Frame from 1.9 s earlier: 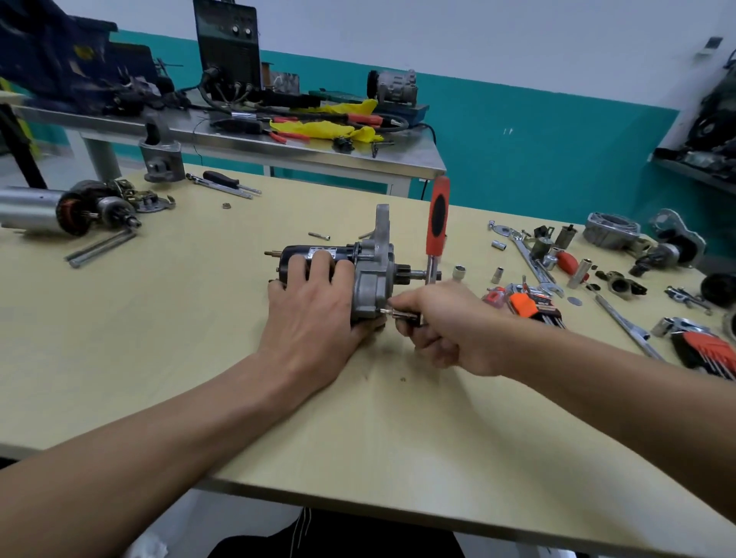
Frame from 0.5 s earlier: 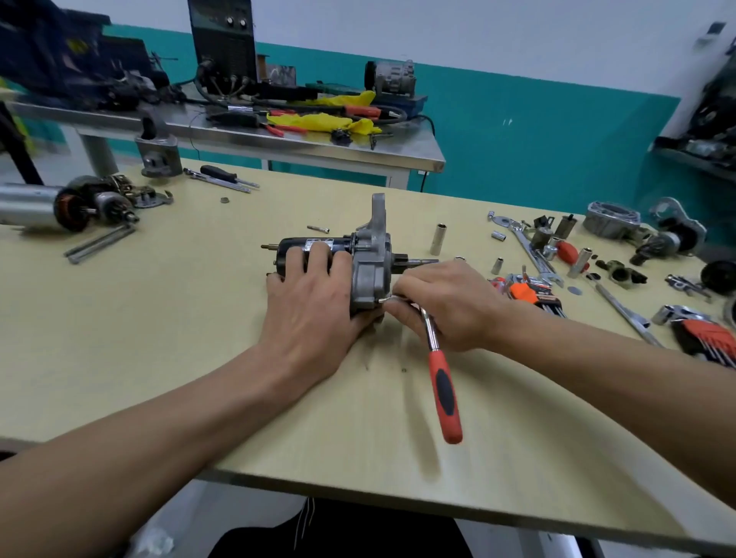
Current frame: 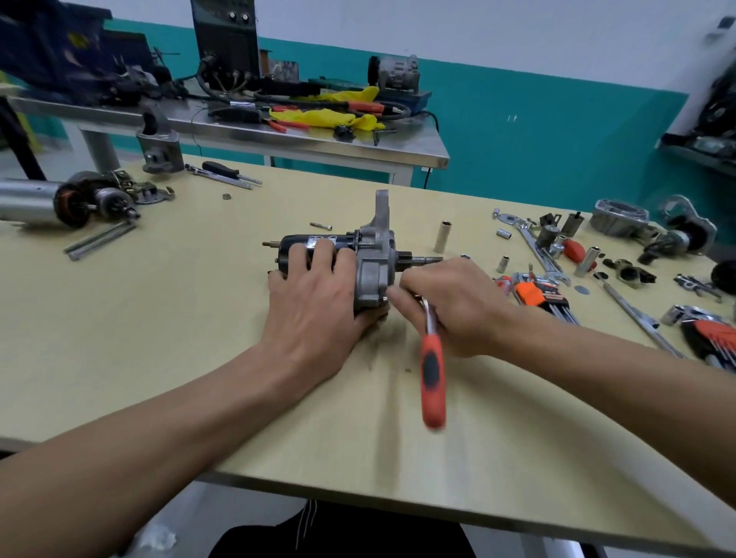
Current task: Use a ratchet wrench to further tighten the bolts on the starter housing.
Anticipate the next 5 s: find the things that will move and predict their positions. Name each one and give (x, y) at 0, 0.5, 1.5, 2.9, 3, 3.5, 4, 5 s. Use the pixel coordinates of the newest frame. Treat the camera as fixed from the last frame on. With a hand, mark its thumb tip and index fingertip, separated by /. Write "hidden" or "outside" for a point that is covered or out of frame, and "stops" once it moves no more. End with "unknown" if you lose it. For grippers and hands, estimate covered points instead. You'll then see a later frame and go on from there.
red-handled ratchet wrench: (431, 351) (422, 340) (442, 284) (445, 356) (439, 313) (439, 358) (431, 244) (440, 362)
right hand: (391, 285)/(424, 306) (394, 281)/(422, 309) (393, 277)/(417, 312) (391, 285)/(417, 304) (390, 285)/(419, 313) (388, 293)/(413, 302) (392, 283)/(409, 311) (388, 283)/(412, 301)

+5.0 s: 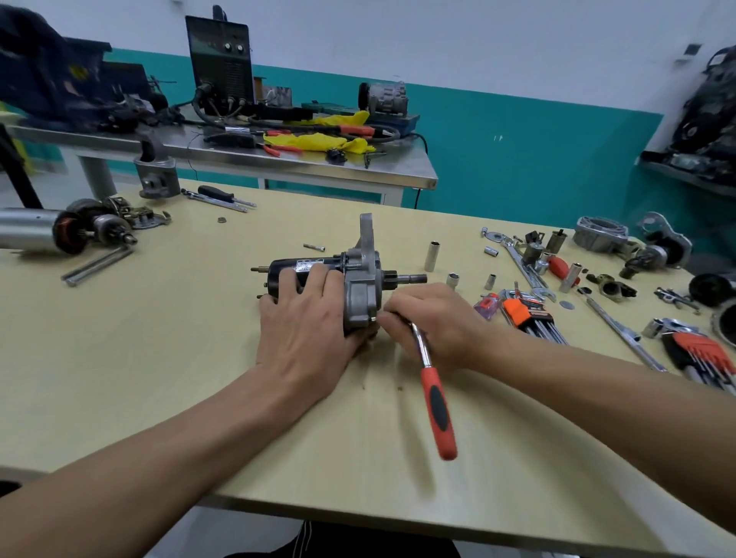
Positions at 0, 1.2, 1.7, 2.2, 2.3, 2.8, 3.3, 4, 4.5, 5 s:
red-handled ratchet wrench: (431, 380) (427, 379) (419, 296) (416, 311) (412, 265) (425, 370) (416, 254) (418, 321) (416, 255) (511, 301)
left hand: (378, 319)/(334, 295) (378, 320)/(334, 291) (378, 321)/(333, 293) (381, 323)/(338, 291) (380, 327)/(337, 290) (380, 327)/(336, 289) (377, 326)/(334, 287) (378, 322)/(336, 287) (380, 323)/(334, 288) (376, 303)/(330, 276)
right hand: (379, 303)/(402, 321) (380, 311)/(401, 317) (374, 292)/(406, 331) (375, 303)/(409, 327) (372, 299)/(407, 323) (374, 320)/(405, 325) (372, 311)/(408, 327) (372, 317)/(412, 334) (370, 311)/(402, 331) (442, 274)/(459, 308)

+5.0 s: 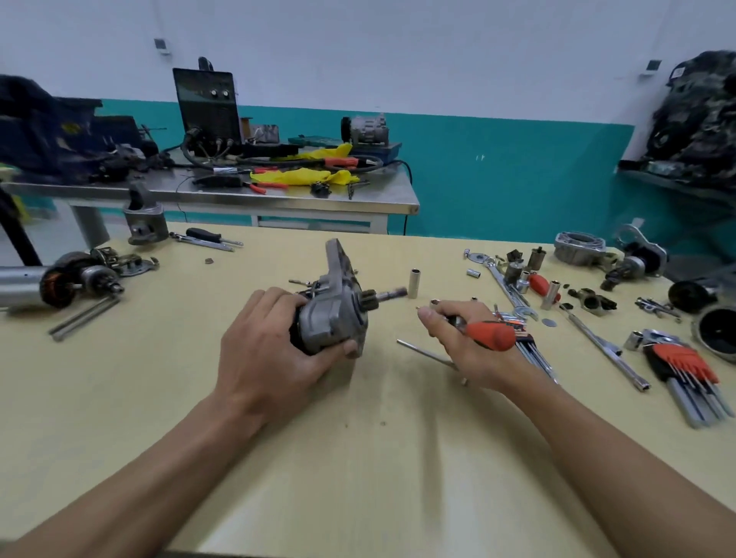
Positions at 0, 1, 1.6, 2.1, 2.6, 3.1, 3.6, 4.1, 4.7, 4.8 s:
black and silver starter motor: (322, 313) (255, 294) (251, 295) (226, 286) (257, 284) (260, 290) (261, 288) (330, 293) (344, 311) (342, 308)
red-handled ratchet wrench: (477, 331) (387, 392) (392, 399) stops
silver L-shaped hex key: (428, 354) (428, 354) (428, 354) (429, 318) (307, 187) (263, 199) (259, 189) (432, 335) stops
left hand: (353, 339)/(308, 315) (204, 255)/(245, 273) (189, 251)/(238, 279) (154, 247)/(201, 255) (208, 238)/(255, 258) (213, 239)/(261, 254) (216, 243)/(260, 260) (344, 242)/(326, 280) (382, 298)/(327, 306) (374, 297)/(320, 305)
right hand: (418, 305)/(438, 336) (404, 350)/(386, 332) (424, 354)/(422, 334) (448, 338)/(448, 348) (327, 154)/(308, 174) (284, 180)/(269, 206) (289, 173)/(285, 192) (421, 302)/(434, 317) (488, 310)/(494, 316) (492, 306)/(495, 317)

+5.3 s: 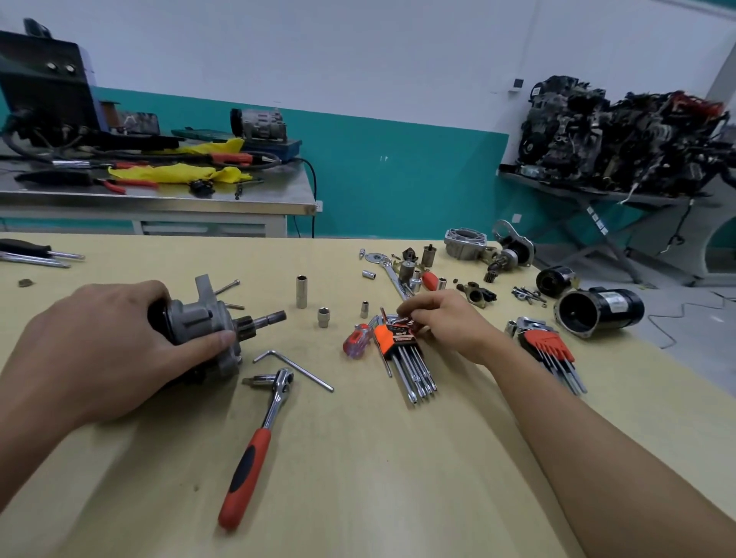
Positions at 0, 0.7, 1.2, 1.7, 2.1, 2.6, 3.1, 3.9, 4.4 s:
black and silver starter motor: (184, 336) (184, 338) (190, 359) (175, 369) stops
hex key set in orange holder: (394, 338) (394, 351) (387, 372) (381, 368) (374, 344) (361, 333) (360, 331) (360, 326) (382, 349)
stubby screwdriver with translucent red handle: (358, 341) (356, 339) (350, 325) stops
left hand: (228, 337)/(161, 335) (209, 353)/(163, 332) (200, 416)/(164, 363) (379, 370)/(342, 332) (393, 363)/(372, 337) (383, 344)/(361, 335) (379, 342)/(354, 328) (381, 332)/(359, 327) (400, 359)/(386, 346)
right hand: (413, 312)/(396, 313) (383, 321)/(382, 323) (396, 339)/(393, 342) (386, 330)/(383, 331) (383, 314)/(375, 314) (392, 308)/(395, 324) (381, 311)/(392, 327) (387, 318)/(383, 330) (532, 224)/(513, 230)

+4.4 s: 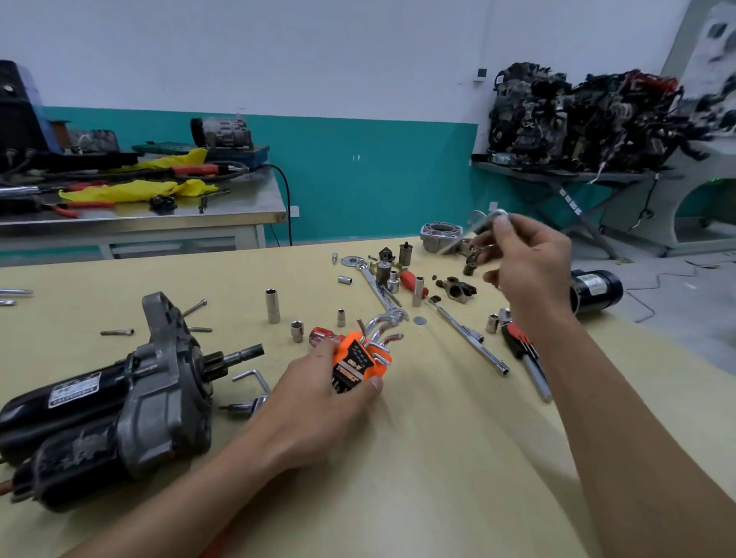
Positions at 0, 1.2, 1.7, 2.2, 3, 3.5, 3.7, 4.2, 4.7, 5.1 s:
black and silver starter motor: (124, 412) (124, 412) (125, 414) (129, 418) (110, 425) (98, 425) (95, 425) (115, 424) (103, 427) (92, 432)
silver L-shaped hex key: (469, 232) (259, 313) (258, 322) (265, 329) (239, 353) (235, 362) (225, 369) (174, 399) (172, 398) (222, 372)
hex key set in orange holder: (357, 362) (229, 466) stops
left hand: (378, 371)/(362, 358) (164, 291)/(181, 291) (220, 327)/(221, 328) (221, 351)/(212, 349) (228, 368)/(223, 361) (222, 376)/(218, 370) (221, 361)/(230, 349) (112, 327)/(137, 377) (97, 329)/(120, 386) (126, 360)/(157, 359)
right hand: (501, 214)/(483, 223) (307, 290)/(286, 310) (300, 307)/(283, 327) (298, 326)/(297, 354) (240, 342)/(250, 369) (250, 386)/(256, 362) (243, 366)/(258, 359) (173, 402)/(222, 425) (188, 389)/(165, 432) (245, 367)/(240, 414)

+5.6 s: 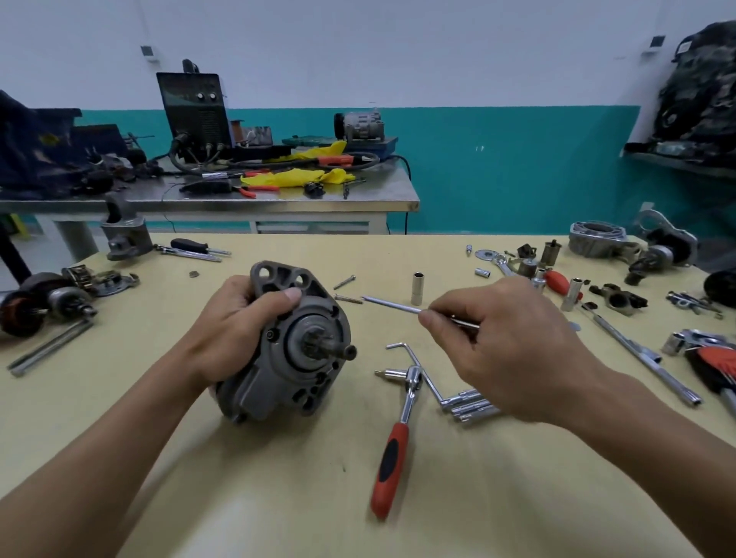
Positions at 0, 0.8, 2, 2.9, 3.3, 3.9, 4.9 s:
black and silver starter motor: (282, 351) (251, 340) (258, 338) (263, 340) (272, 333) (273, 328) (304, 356)
silver L-shaped hex key: (414, 309) (354, 297) (354, 299) (321, 382) (320, 375) (420, 328) (446, 370)
hex key set in orange holder: (477, 406) (477, 406) (477, 406) (477, 406) (477, 406) (477, 406) (558, 403)
left hand: (297, 284)/(317, 308) (244, 253)/(268, 294) (253, 248)/(280, 289) (262, 254)/(282, 296) (269, 250)/(281, 295) (266, 246)/(279, 287) (337, 279)/(330, 321)
right hand: (421, 308)/(422, 330) (358, 288)/(363, 311) (341, 283)/(364, 304) (329, 374)/(371, 395) (349, 371)/(366, 394) (430, 324)/(434, 349) (543, 352)/(548, 364)

